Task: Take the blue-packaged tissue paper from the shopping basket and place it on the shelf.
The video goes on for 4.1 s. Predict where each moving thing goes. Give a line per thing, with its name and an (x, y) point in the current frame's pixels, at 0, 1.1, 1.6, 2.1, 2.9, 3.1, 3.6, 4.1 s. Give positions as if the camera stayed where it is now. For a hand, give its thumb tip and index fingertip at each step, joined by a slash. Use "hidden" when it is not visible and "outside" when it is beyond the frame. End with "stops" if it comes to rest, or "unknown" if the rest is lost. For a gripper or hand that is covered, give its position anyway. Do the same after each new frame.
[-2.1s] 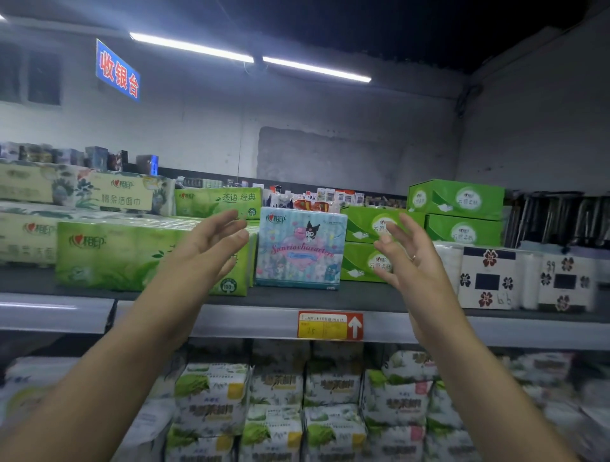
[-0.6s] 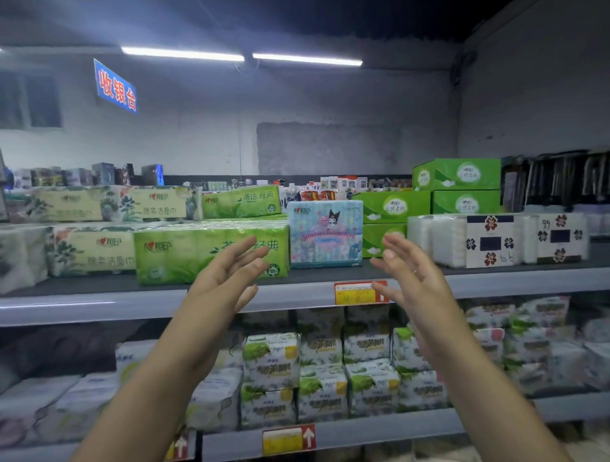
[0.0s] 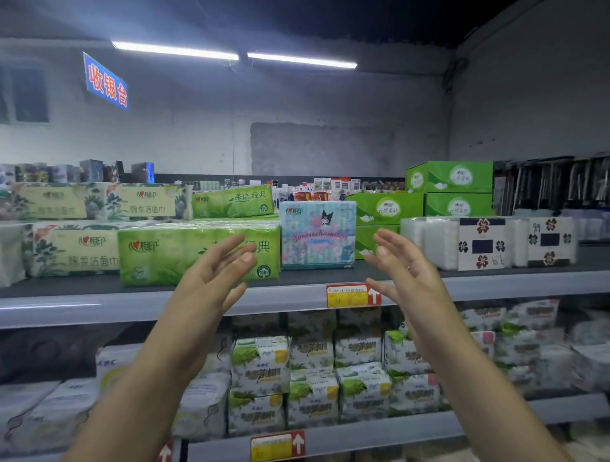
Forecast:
left hand: (256, 257)/(251, 232) (245, 353)/(245, 329) (232, 418)/(234, 389) outside/(244, 455) outside outside outside outside
right hand: (379, 246)/(377, 224) (365, 329)/(364, 312) (359, 382)/(359, 364) (356, 450)/(355, 432) outside outside outside outside

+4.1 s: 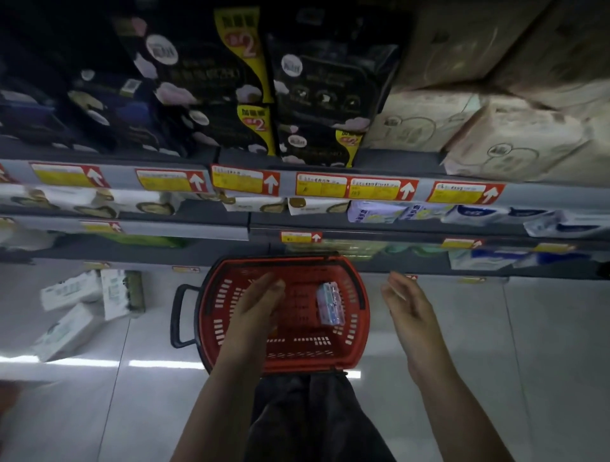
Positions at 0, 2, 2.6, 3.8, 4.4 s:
blue cartoon-print tissue pack: (330, 304) (330, 304) (327, 300) (312, 308) (293, 310)
left hand: (285, 284)/(280, 269) (285, 313)/(287, 308) (286, 313)/(286, 307) (267, 311)/(265, 308) (265, 306)/(275, 308)
right hand: (384, 285)/(388, 269) (328, 304)/(339, 289) (321, 310)/(336, 299) (317, 315)/(324, 306) (308, 317)/(307, 307)

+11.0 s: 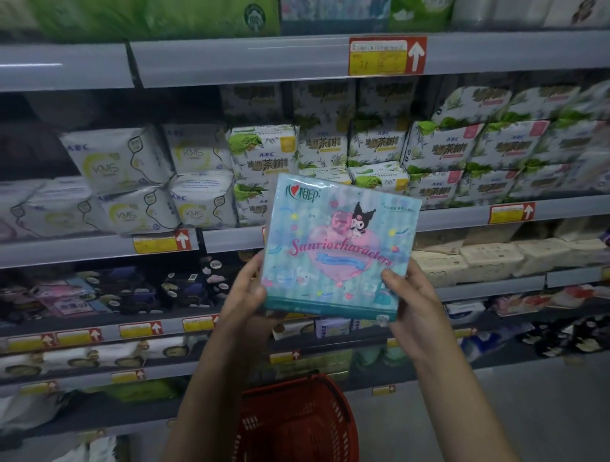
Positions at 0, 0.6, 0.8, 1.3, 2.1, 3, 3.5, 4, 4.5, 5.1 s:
blue cartoon-print tissue pack: (340, 248) (334, 252) (332, 240) (338, 198) (342, 101) outside outside outside outside outside
left hand: (276, 285)/(277, 250) (279, 255)/(276, 229) (264, 239)/(272, 211) (254, 190)/(271, 157) (248, 88)/(263, 84) outside outside outside outside outside
right hand: (381, 275)/(371, 248) (384, 271)/(378, 236) (371, 261)/(379, 221) (394, 209)/(392, 177) (389, 125)/(406, 82) outside outside outside outside outside

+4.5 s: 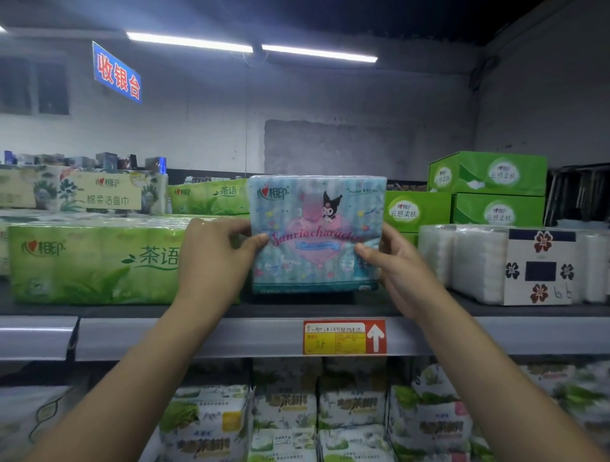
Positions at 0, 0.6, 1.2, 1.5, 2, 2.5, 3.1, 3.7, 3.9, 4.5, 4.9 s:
blue cartoon-print tissue pack: (316, 234) (308, 241) (305, 248) stops
left hand: (265, 228)/(262, 222) (261, 234)/(247, 224) (259, 243)/(245, 221) (260, 241)/(247, 222) (260, 240)/(237, 212) (265, 238)/(246, 206) (253, 239)/(233, 201) (214, 248)/(185, 190) (164, 257)/(144, 198) (25, 360)/(24, 269) (11, 415)/(13, 295)
right hand: (352, 247)/(352, 223) (342, 251)/(341, 228) (339, 258)/(337, 231) (341, 259)/(338, 232) (338, 249)/(366, 209) (345, 246)/(384, 200) (352, 229)/(391, 190) (356, 226)/(379, 184) (334, 251)/(365, 204) (342, 375)/(386, 300) (360, 406)/(417, 314)

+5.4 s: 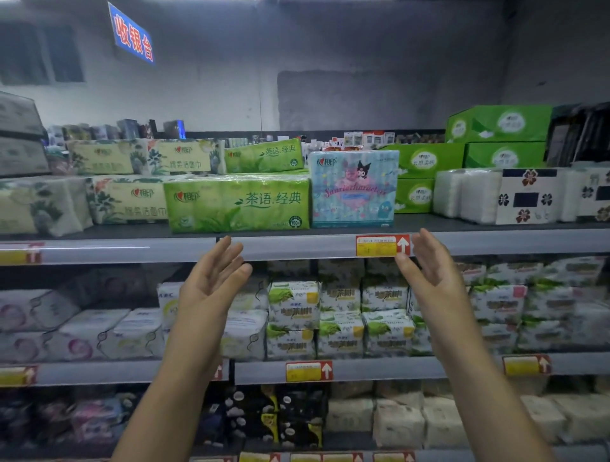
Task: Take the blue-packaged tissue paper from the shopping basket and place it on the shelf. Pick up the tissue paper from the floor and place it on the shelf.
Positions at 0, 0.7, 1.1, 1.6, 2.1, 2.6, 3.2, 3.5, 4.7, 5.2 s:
left hand: (246, 264)/(233, 232) (14, 286)/(20, 246) outside outside outside outside outside outside outside outside
right hand: (400, 254)/(417, 221) (159, 271)/(214, 237) (72, 265)/(130, 230) (25, 280)/(82, 244) outside outside outside/(2, 378) outside outside outside

